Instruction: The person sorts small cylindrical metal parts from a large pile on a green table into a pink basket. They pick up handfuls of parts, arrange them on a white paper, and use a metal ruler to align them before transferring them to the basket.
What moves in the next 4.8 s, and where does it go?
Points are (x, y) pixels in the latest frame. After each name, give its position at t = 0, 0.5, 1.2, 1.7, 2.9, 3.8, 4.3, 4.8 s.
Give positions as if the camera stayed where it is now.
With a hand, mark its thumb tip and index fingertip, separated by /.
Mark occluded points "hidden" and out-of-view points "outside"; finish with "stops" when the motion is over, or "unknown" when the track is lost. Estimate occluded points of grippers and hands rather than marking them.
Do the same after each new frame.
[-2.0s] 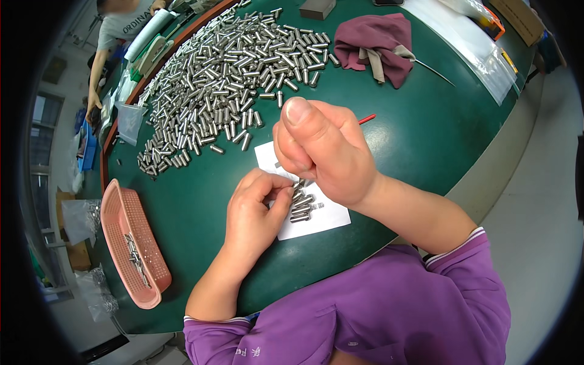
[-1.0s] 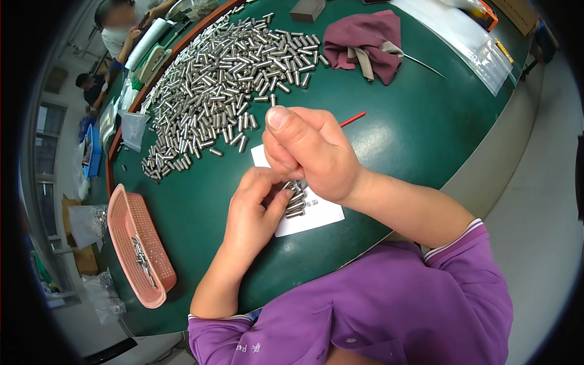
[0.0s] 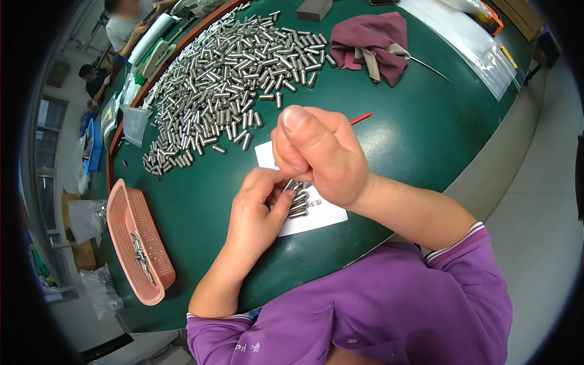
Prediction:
small bunch of steel pins: (297, 199) (295, 197) (293, 194) (293, 194) (292, 188) (293, 193) (291, 183) (292, 186)
left hand: (290, 194)/(289, 177) (293, 197)/(292, 173) (291, 193)/(289, 172) (292, 201)/(291, 179) (290, 200)/(286, 183) (294, 208)/(288, 206) stops
right hand: (289, 100)/(303, 164) (291, 97)/(308, 159) (289, 105)/(305, 164) (289, 104)/(309, 157) (278, 118)/(289, 164) (292, 138)/(292, 181) (316, 127)/(313, 182) (314, 144)/(313, 186)

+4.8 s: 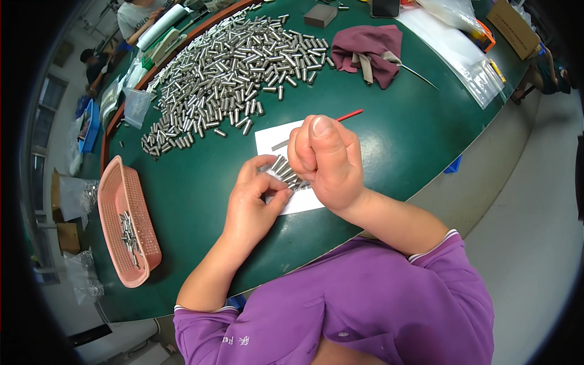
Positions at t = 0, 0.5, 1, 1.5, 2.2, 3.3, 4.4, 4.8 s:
flat grey metal file: hidden hidden (342, 134) (335, 136) (335, 136) (335, 136) (335, 136) (326, 129)
small bunch of steel pins: (286, 172) (286, 172) (291, 176) (293, 180) (301, 186) stops
steel cylindrical pin: hidden hidden hidden hidden hidden (287, 192) (267, 167) (264, 166)
left hand: (287, 192)/(280, 189) (289, 194)/(283, 183) (289, 198)/(271, 145) (290, 203)/(265, 143) (303, 208)/(275, 148) (291, 206)/(263, 148) (273, 183)/(228, 137) (269, 181)/(249, 144)
right hand: (315, 118)/(310, 160) (303, 124)/(306, 158) (319, 151)/(325, 146) (320, 169)/(295, 161) (322, 188)/(301, 174) (316, 191)/(300, 169) (301, 164)/(271, 164) (312, 136)/(312, 127)

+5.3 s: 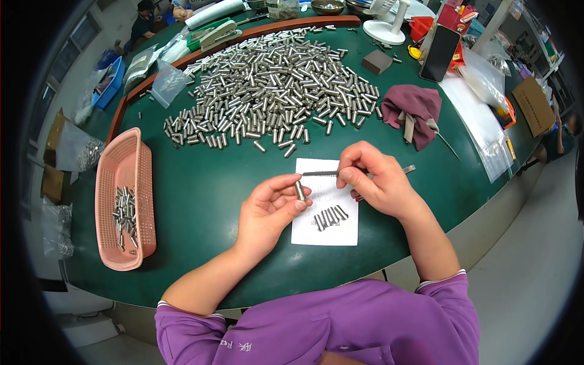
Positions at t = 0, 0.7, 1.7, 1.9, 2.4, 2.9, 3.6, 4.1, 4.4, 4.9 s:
flat grey metal file: (357, 172) (350, 188) (364, 177) (352, 186) (361, 178) (367, 169) (364, 163) stops
steel cylindrical pin: (300, 191) (312, 197) (303, 194) (308, 194) (304, 192) (299, 189) stops
left hand: (301, 204)/(297, 177) (310, 211)/(308, 185) (303, 209)/(303, 182) (308, 205)/(306, 179) unknown
right hand: (340, 175)/(344, 172) (323, 196)/(331, 182) (341, 182)/(351, 168) (323, 194)/(334, 179) (339, 183)/(348, 170) (347, 175)/(357, 162) (346, 161)/(355, 151) stops

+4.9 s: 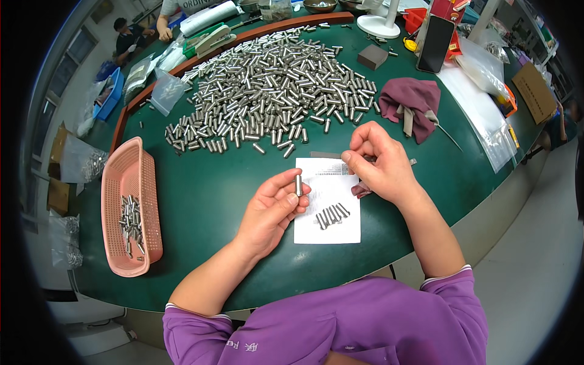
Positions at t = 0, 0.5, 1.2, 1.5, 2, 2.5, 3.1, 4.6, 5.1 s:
flat grey metal file: (364, 158) (355, 178) (363, 173) (348, 184) (363, 170) (365, 169) (349, 183) (365, 156) (364, 158)
steel cylindrical pin: (298, 185) (300, 189) (299, 189) (308, 191) (299, 189) (297, 187) (308, 191) (296, 181) (289, 184)
left hand: (292, 196)/(296, 171) (299, 201)/(299, 176) (298, 200)/(297, 177) (306, 202)/(305, 179) (298, 200)/(297, 177) (298, 198)/(294, 175) (307, 202)/(305, 178) (292, 191)/(292, 167) (287, 190)/(289, 167)
right hand: (346, 158)/(356, 147) (329, 184)/(338, 170) (340, 178)/(350, 164) (319, 192)/(327, 174) (342, 175)/(349, 161) (343, 176)/(353, 162) (322, 190)/(330, 173) (346, 155)/(354, 143) (344, 158)/(349, 146)

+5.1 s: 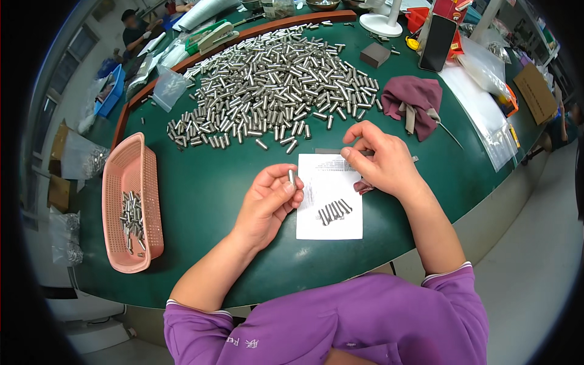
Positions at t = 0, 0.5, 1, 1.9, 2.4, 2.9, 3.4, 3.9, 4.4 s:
flat grey metal file: (367, 154) (365, 165) (366, 168) (375, 175) (366, 166) (362, 159) (356, 176) stops
steel cylindrical pin: (292, 180) (312, 218) (313, 216) hidden hidden hidden hidden hidden hidden
steel cylindrical pin: hidden hidden hidden (323, 198) (311, 189) (305, 185) (310, 188) (303, 184) (306, 186)
left hand: (290, 186)/(292, 162) (307, 217)/(307, 208) (321, 232)/(320, 190) (321, 212)/(316, 185) (307, 199)/(306, 177) stops
right hand: (346, 155)/(352, 143) (351, 171)/(343, 165) (352, 199)/(346, 189) (334, 205)/(325, 185) (345, 175)/(344, 163) (344, 163)/(344, 159) (330, 185)/(333, 169) (335, 181)/(341, 164) (334, 182)/(338, 164)

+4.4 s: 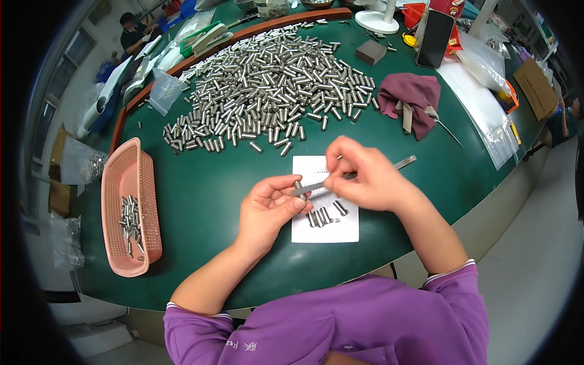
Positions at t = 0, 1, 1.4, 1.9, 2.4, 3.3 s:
flat grey metal file: (354, 177) (362, 158) (362, 158) (360, 179) (360, 191) (363, 166)
steel cylindrical pin: (299, 190) (290, 182) (292, 182) (303, 219) stops
left hand: (302, 200)/(298, 177) (288, 191)/(291, 167) (289, 193)/(291, 166) (298, 231)/(298, 211) (298, 236)/(301, 194) (279, 227)/(295, 186)
right hand: (330, 185)/(334, 166) (343, 157)/(349, 141) (344, 158)/(348, 141) (352, 211)/(326, 186) (346, 209)/(323, 191) (355, 169)/(341, 165)

